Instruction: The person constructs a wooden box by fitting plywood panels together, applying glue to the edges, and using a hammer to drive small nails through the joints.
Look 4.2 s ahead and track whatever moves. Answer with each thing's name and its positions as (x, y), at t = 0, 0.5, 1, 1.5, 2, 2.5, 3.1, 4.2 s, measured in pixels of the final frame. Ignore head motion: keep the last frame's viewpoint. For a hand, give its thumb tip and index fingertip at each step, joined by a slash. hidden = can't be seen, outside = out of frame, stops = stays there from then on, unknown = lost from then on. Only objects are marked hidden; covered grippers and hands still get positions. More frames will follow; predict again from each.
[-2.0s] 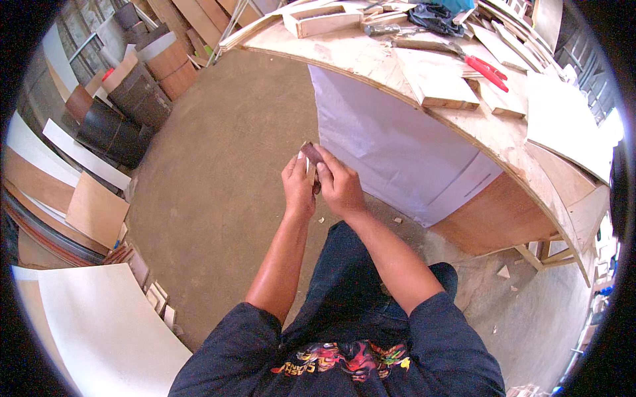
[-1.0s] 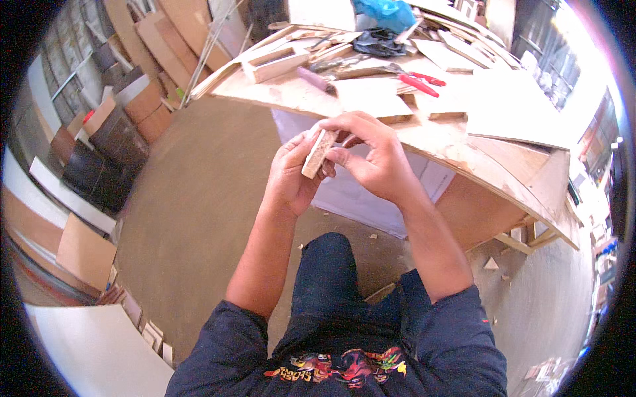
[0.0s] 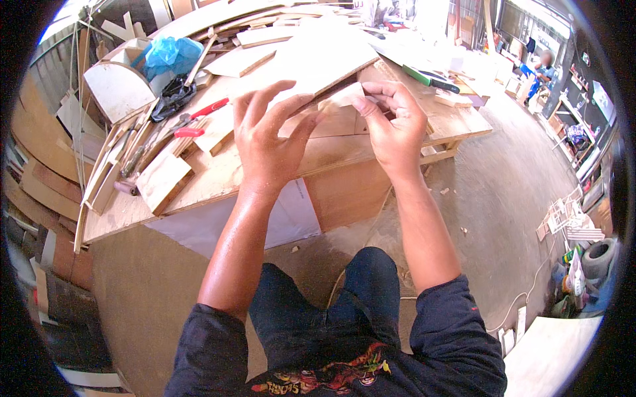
small plywood wedge: (343, 98) (338, 91) (331, 90) (336, 88) (338, 85) stops
left hand: (313, 116)/(307, 98) (314, 113)/(312, 101) (315, 110)/(315, 102) (320, 109)/(321, 94) (323, 105)/(324, 94) (328, 101)/(324, 91) (329, 88)/(323, 71) (332, 86)/(325, 70)
right hand: (355, 98)/(363, 90) (347, 92)/(357, 85) (346, 89)/(354, 86) (344, 89)/(351, 85) (348, 85)/(356, 87) (352, 81)/(358, 83) (353, 84)/(356, 84) (351, 110)/(364, 110)

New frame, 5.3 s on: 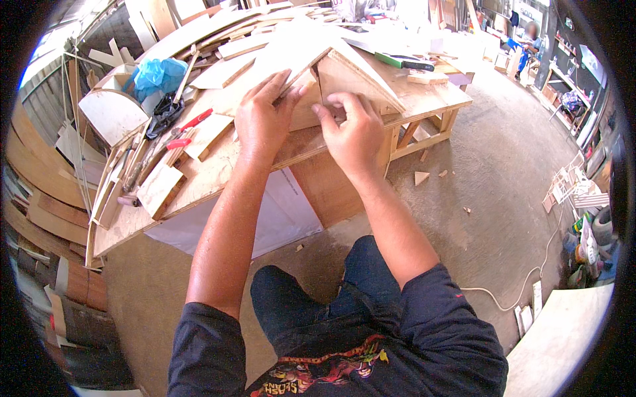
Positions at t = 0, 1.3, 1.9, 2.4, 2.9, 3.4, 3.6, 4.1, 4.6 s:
small plywood wedge: (305, 82) (311, 78) (269, 90) (274, 88) (296, 61) outside outside outside (388, 21)
triangular plywood panel: (306, 111) (313, 109) (300, 110) (297, 125) (284, 71) outside outside outside (406, 20)
left hand: (303, 90)/(284, 74) (308, 88)/(307, 73) (272, 92)/(257, 78) (278, 90)/(267, 75) (294, 63)/(288, 56) outside outside outside (395, 18)/(382, 30)
right hand: (318, 108)/(332, 103) (324, 109)/(334, 86) (328, 88)/(323, 80) (314, 113)/(321, 105) (311, 63)/(315, 60) outside outside outside (406, 19)/(398, 23)

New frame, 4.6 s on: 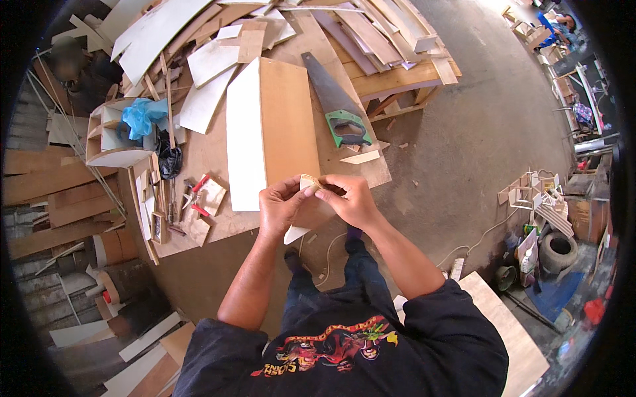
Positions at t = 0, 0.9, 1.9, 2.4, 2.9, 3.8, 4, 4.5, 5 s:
small plywood wedge: (308, 183) (292, 227) (197, 242) (181, 238) (175, 227) (171, 255) (172, 253) (175, 257) (170, 251)
triangular plywood panel: (308, 214) (304, 240) (203, 252) (187, 245) (173, 235) (167, 264) (169, 261) (173, 270) (170, 268)
left hand: (311, 187)/(307, 178) (298, 230)/(293, 224) (204, 247)/(199, 240) (186, 243)/(181, 237) (175, 240)/(172, 232) (162, 257)/(178, 259) (166, 257)/(179, 256) (169, 261)/(180, 263) (163, 256)/(177, 261)
right hand: (318, 192)/(316, 182) (313, 209)/(309, 189) (200, 246)/(192, 234) (182, 237)/(176, 234) (178, 228)/(174, 222) (174, 257)/(170, 251) (172, 256)/(169, 250) (169, 231)/(168, 227) (170, 227)/(169, 224)

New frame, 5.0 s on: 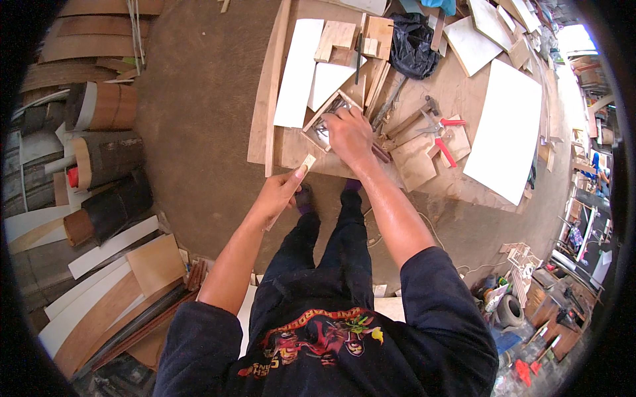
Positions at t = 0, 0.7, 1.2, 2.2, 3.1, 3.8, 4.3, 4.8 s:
small plywood wedge: (308, 163) (304, 158) (306, 160) (312, 159) (339, 158) (367, 156) stops
triangular plywood panel: (291, 191) (301, 190) (303, 191) (306, 191) (321, 187) (353, 163) stops
small metal nail: hidden hidden hidden hidden (368, 150) (379, 157) stops
left hand: (304, 169)/(300, 180) (293, 165)/(314, 179) (297, 165)/(316, 181) (304, 165)/(317, 185) (331, 165)/(329, 180) (360, 161)/(341, 174) stops
right hand: (333, 127)/(328, 121) (330, 127)/(324, 121) (333, 126)/(329, 123) (336, 112)/(336, 108) (372, 153)/(371, 145) (387, 154)/(385, 151) stops

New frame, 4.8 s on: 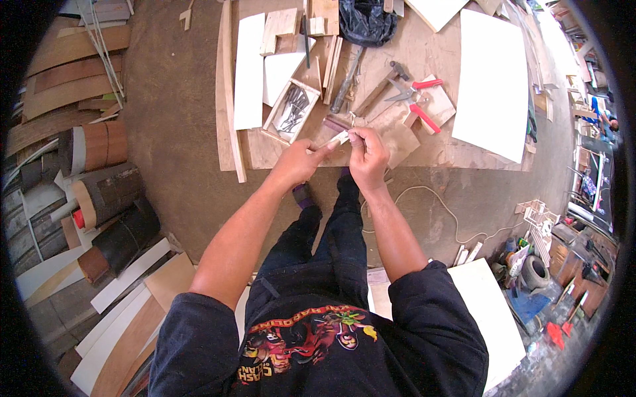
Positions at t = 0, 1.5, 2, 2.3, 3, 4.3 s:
small plywood wedge: (341, 138) (340, 138) (338, 137) (337, 137) (320, 131) (326, 132)
triangular plywood panel: (328, 148) (327, 147) (328, 147) (326, 146) (299, 162) (305, 158)
wooden-handled hammer: (379, 88) (379, 88) (379, 88) (379, 88) (386, 94) (358, 146)
small metal nail: (348, 135) (345, 135) (343, 135) (340, 134) (323, 129) hidden
left hand: (332, 146)/(318, 159) (335, 146)/(318, 163) (334, 145)/(321, 162) (331, 145)/(316, 162) (314, 137)/(306, 160) (318, 137)/(307, 161)
right hand: (352, 133)/(353, 132) (350, 133)/(351, 131) (346, 133)/(347, 132) (354, 129)/(355, 126) (385, 102)/(386, 95) (363, 166)/(371, 141)

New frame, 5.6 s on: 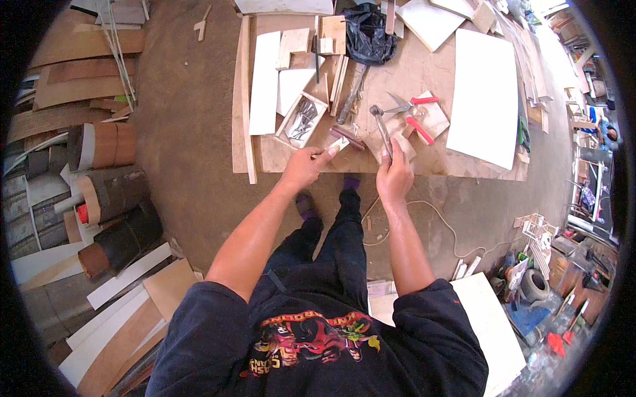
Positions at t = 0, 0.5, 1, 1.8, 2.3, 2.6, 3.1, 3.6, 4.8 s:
small plywood wedge: (340, 145) (332, 145) (315, 155) (318, 156) (341, 144) (345, 147) (350, 152) (353, 158) (340, 150)
triangular plywood panel: (327, 155) (320, 156) (308, 162) (308, 169) (328, 152) (331, 154) (336, 157) (334, 159) (324, 144)
wooden-handled hammer: (384, 132) (372, 121) stops
small metal nail: (342, 143) (334, 143) hidden hidden (354, 142) (354, 150) (358, 155) (360, 162) (346, 157)
left hand: (334, 150)/(323, 159) (327, 152)/(321, 158) (316, 158)/(312, 165) (312, 164)/(308, 170) (335, 154)/(319, 151) (340, 157)/(320, 153) (343, 163)/(331, 140) (347, 170)/(339, 146) (330, 158)/(336, 134)
right hand: (385, 152)/(394, 138) (376, 140)/(383, 127) (318, 146)/(320, 143) (353, 123)/(357, 122) (358, 145)/(360, 141) (356, 154)/(355, 150) (361, 159)/(363, 158) (362, 166)/(363, 165) (347, 163)/(349, 160)

